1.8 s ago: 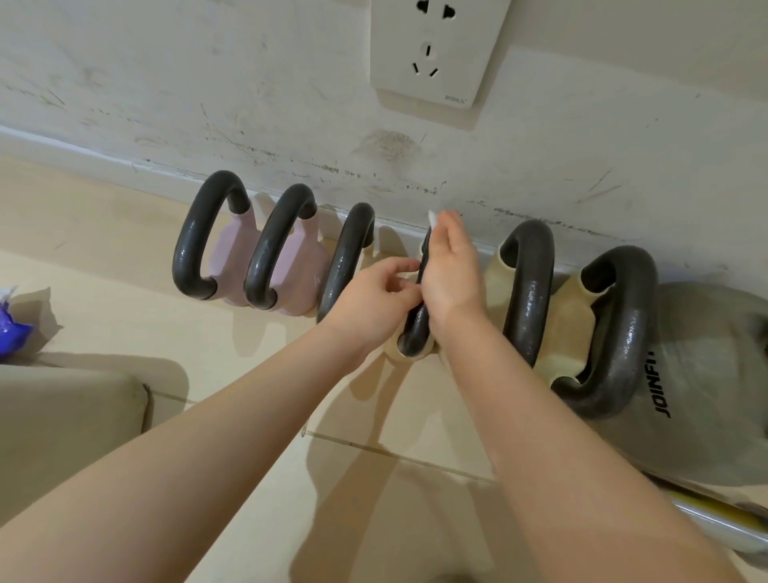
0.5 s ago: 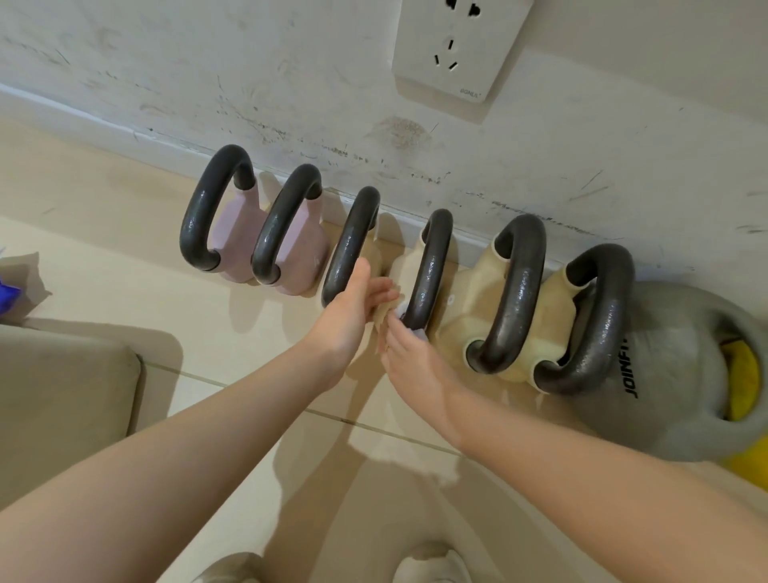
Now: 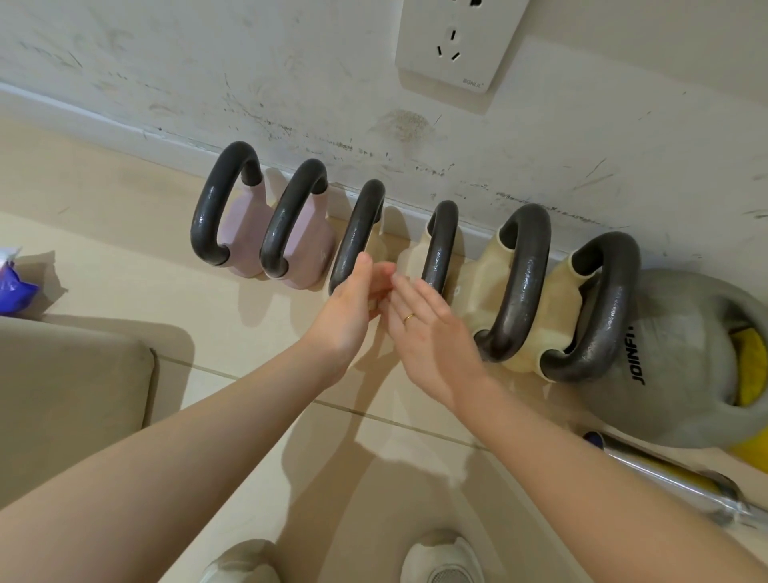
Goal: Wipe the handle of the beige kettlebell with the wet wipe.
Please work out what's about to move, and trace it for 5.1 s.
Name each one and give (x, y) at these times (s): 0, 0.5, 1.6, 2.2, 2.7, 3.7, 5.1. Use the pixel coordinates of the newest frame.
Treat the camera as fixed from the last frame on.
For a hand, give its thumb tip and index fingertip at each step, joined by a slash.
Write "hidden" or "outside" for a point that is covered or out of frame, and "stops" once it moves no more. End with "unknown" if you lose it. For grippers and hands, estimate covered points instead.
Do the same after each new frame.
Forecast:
white wet wipe: (415, 312) (422, 321) (433, 252) (417, 233) (416, 240) hidden (476, 296)
small beige kettlebell with black handle: (430, 264) (430, 264) (431, 277) (429, 272) (423, 281) (425, 294) (431, 283)
left hand: (361, 254)/(395, 264) (387, 265)/(423, 278) (399, 270)/(427, 279) (443, 265)/(438, 262) (437, 280)/(432, 268) (441, 266)/(435, 276) (416, 280)/(430, 283)
right hand: (401, 325)/(388, 295) (427, 293)/(408, 283) (434, 252)/(417, 249) (439, 203)/(431, 219) (447, 213)/(437, 223) (429, 248)/(420, 244) (496, 293)/(485, 282)

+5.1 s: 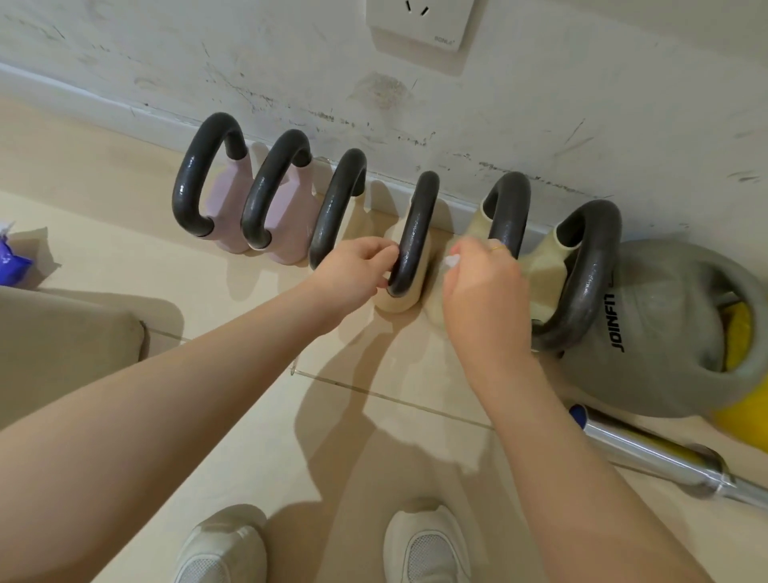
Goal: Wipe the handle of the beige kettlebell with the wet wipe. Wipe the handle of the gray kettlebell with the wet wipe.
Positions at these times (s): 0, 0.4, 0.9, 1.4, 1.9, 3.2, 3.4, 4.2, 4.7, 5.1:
white wet wipe: (451, 260) (430, 278) (407, 298) (412, 269) hidden hidden hidden (445, 299) (495, 309) (574, 308)
small beige kettlebell with black handle: (409, 249) (408, 247) (409, 244) (408, 244) (408, 244) (411, 240) (407, 241) (424, 220) stops
left hand: (393, 246)/(409, 250) (399, 256)/(410, 253) (399, 258)/(403, 254) (373, 227)/(396, 255) (345, 212)/(375, 243) (413, 230)/(424, 229) (413, 229)/(408, 229) (451, 262)/(450, 269) (502, 289)/(494, 300) (487, 284)/(487, 280)
right hand: (470, 255)/(461, 245) (414, 252)/(405, 249) (412, 286)/(401, 269) (388, 290)/(423, 244) unknown

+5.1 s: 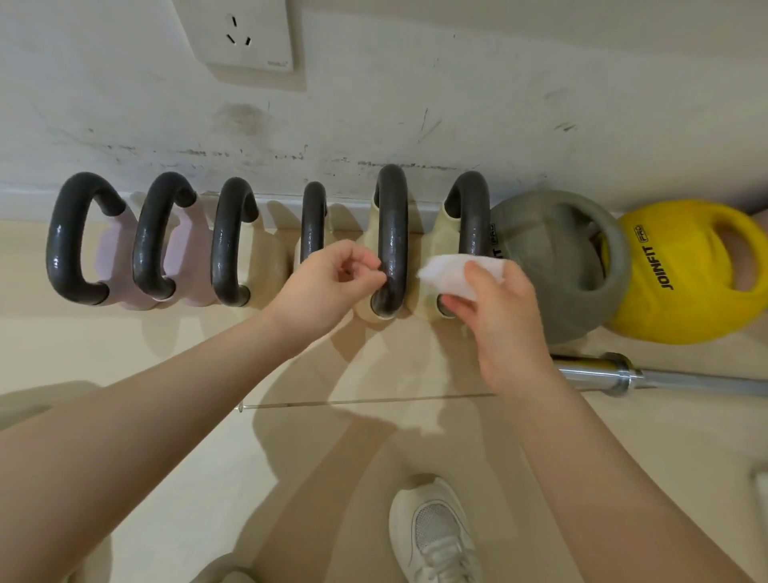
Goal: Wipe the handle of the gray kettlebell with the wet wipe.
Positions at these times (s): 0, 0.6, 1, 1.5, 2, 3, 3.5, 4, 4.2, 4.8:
white wet wipe: (458, 274) (401, 252) (395, 217) (398, 247) (390, 310) (399, 198) (375, 218) (388, 218) (397, 228) (396, 277)
large beige kettlebell with black handle: (388, 250) (387, 250) (389, 247) (389, 242) (390, 245) (389, 242) (387, 270) (384, 260) (384, 246) (387, 244)
left hand: (383, 274)/(384, 270) (388, 234)/(383, 229) (389, 237)/(392, 232) (391, 233)/(392, 229) (385, 234)/(388, 229) (401, 248)/(404, 245) (391, 315)/(400, 294) (395, 284)/(402, 274) (395, 259)/(407, 252) (380, 253)/(393, 262)
right hand: (467, 265)/(465, 262) (403, 231)/(397, 224) (393, 199)/(378, 217) (389, 243)/(375, 242) (378, 304)/(390, 273) (387, 196)/(381, 202) (386, 185)/(369, 221) (391, 187)/(394, 199) (400, 213)/(389, 217) (393, 271)/(402, 241)

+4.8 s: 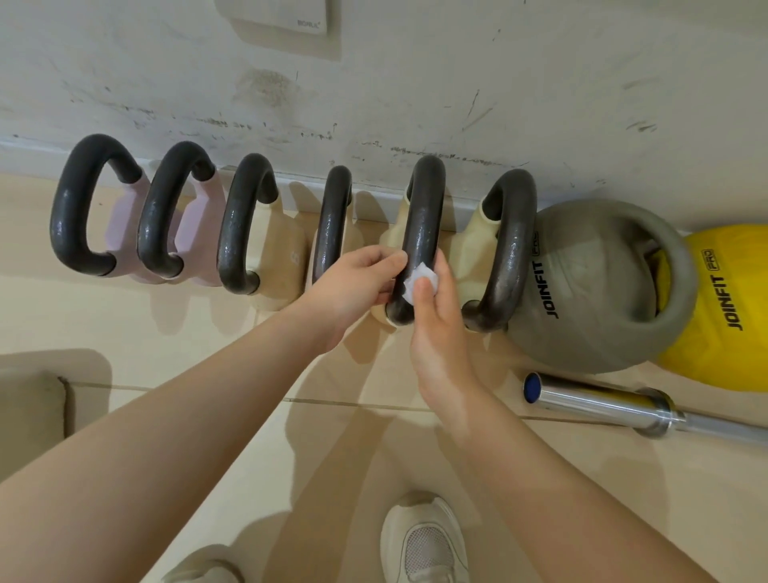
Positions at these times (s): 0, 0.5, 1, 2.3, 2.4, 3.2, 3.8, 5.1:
white wet wipe: (419, 282) hidden hidden hidden hidden (419, 189) hidden (447, 285)
left hand: (404, 254)/(418, 265) (341, 253)/(367, 258) (299, 242)/(353, 262) (373, 205)/(406, 245) (384, 211)/(407, 247) (445, 263)/(437, 268) (439, 260)/(435, 266) (441, 223)/(433, 246)
right hand: (416, 276)/(430, 242) (387, 318)/(379, 281) (390, 324)/(385, 291) (395, 226)/(394, 227) (405, 179)/(399, 185) (404, 147)/(406, 206) (446, 159)/(424, 192) (441, 273)/(423, 281)

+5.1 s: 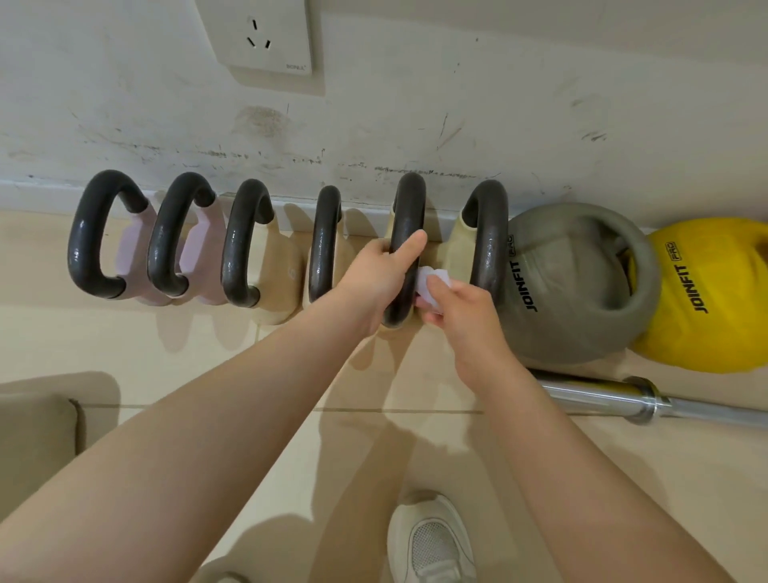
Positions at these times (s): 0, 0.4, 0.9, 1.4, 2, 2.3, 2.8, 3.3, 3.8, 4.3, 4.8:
white wet wipe: (432, 285) (511, 271) (546, 236) (501, 228) (496, 230) (493, 280) (483, 306) (477, 292) (472, 279) (480, 274) (497, 262)
large beige kettlebell with black handle: (404, 250) (402, 253) (420, 233) stops
left hand: (422, 229)/(417, 252) (418, 247)/(408, 253) (467, 219)/(458, 178) (493, 252)/(494, 262) (493, 247)/(495, 249) (491, 246)/(498, 251) (485, 258)/(491, 251) (455, 225)/(474, 239) (426, 239)/(451, 260) (454, 249)/(480, 257) (479, 239)/(476, 227)
right hand: (426, 275)/(409, 283) (516, 268)/(513, 265) (557, 229)/(561, 226) (522, 224)/(500, 232) (496, 226)/(484, 232) (492, 279)/(476, 276) (461, 309)/(501, 269) (458, 348)/(462, 308) (478, 294)/(472, 278) (481, 257)/(471, 251) (498, 245)/(474, 244)

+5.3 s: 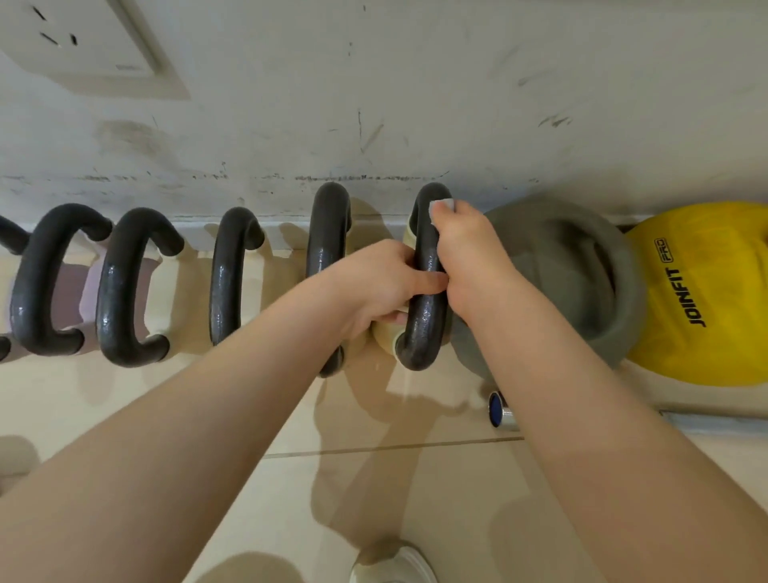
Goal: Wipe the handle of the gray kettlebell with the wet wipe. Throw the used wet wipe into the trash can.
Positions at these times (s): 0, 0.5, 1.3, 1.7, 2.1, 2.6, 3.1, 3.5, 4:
white wet wipe: (443, 206) (414, 212) (433, 214) (441, 216) (410, 227) (395, 273) (377, 333) (357, 395) (490, 338)
large beige kettlebell with black handle: (421, 282) (404, 317) (405, 305) (415, 290) (418, 286) (421, 285) (423, 267) stops
left hand: (452, 281)/(449, 285) (424, 347)/(430, 324) (423, 307)/(422, 304) (433, 292)/(433, 285) (437, 288)/(433, 282) (420, 314)/(404, 311) (377, 343)/(409, 358) (331, 356)/(356, 345) (487, 322)/(503, 315)
right hand: (433, 203)/(424, 209) (413, 198)/(392, 221) (396, 207)/(403, 220) (432, 199)/(414, 217) (445, 200)/(399, 226) (437, 319)/(402, 338) (405, 393)/(395, 401) (342, 379)/(350, 361) (481, 379)/(472, 340)

